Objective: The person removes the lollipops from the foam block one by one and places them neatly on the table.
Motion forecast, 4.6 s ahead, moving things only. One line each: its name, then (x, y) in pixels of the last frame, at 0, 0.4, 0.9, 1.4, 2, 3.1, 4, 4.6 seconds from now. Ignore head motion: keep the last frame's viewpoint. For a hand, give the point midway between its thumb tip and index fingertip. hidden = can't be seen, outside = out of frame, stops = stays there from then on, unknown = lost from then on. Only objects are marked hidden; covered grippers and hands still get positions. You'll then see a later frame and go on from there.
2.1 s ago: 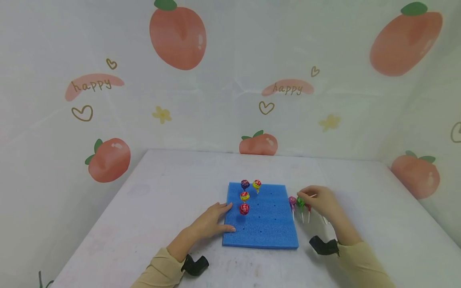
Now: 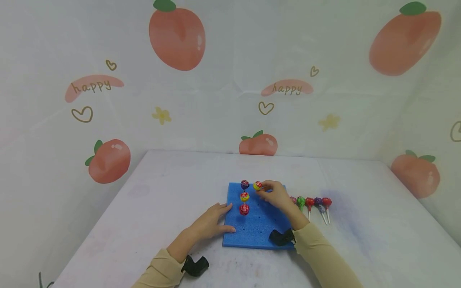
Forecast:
yellow lollipop: (258, 186) (260, 181) (264, 182) (267, 184) (271, 185) (281, 187) (291, 186) (298, 185)
right hand: (255, 192) (257, 187) (261, 188) (264, 191) (268, 192) (278, 194) (290, 194) (297, 192)

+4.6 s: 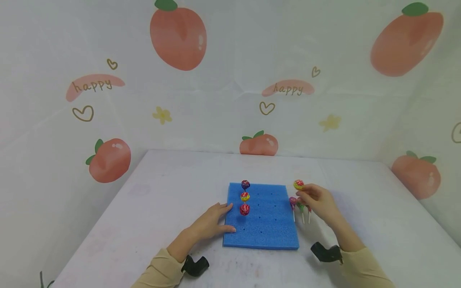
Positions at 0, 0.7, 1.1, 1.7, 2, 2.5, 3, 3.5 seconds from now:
yellow lollipop: (299, 186) (304, 186) (305, 187) (311, 187) (313, 188) (318, 189) (323, 189) (329, 189)
right hand: (297, 193) (302, 194) (306, 194) (311, 195) (314, 195) (318, 196) (324, 196) (330, 197)

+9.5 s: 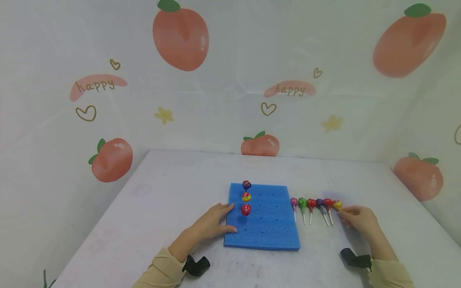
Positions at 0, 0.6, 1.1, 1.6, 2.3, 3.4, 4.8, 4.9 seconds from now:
right hand: (342, 214) (343, 213) (341, 208) (320, 202) (279, 204) (243, 217) (244, 210) (244, 210)

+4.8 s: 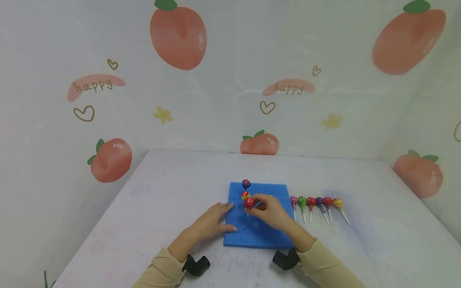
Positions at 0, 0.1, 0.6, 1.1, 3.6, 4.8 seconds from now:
red lollipop: (249, 203) (250, 202) (253, 201) (256, 199) (277, 194) (293, 193)
right hand: (243, 210) (244, 209) (248, 208) (251, 207) (275, 201) (290, 200)

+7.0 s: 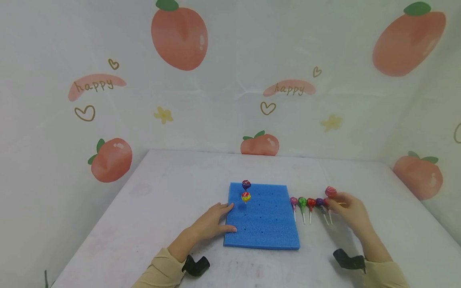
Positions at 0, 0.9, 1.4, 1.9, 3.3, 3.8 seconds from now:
red lollipop: (331, 193) (344, 195) (347, 198) (347, 199) (346, 203) (345, 204)
right hand: (327, 201) (342, 203) (346, 205) (348, 206) (350, 211) (350, 212)

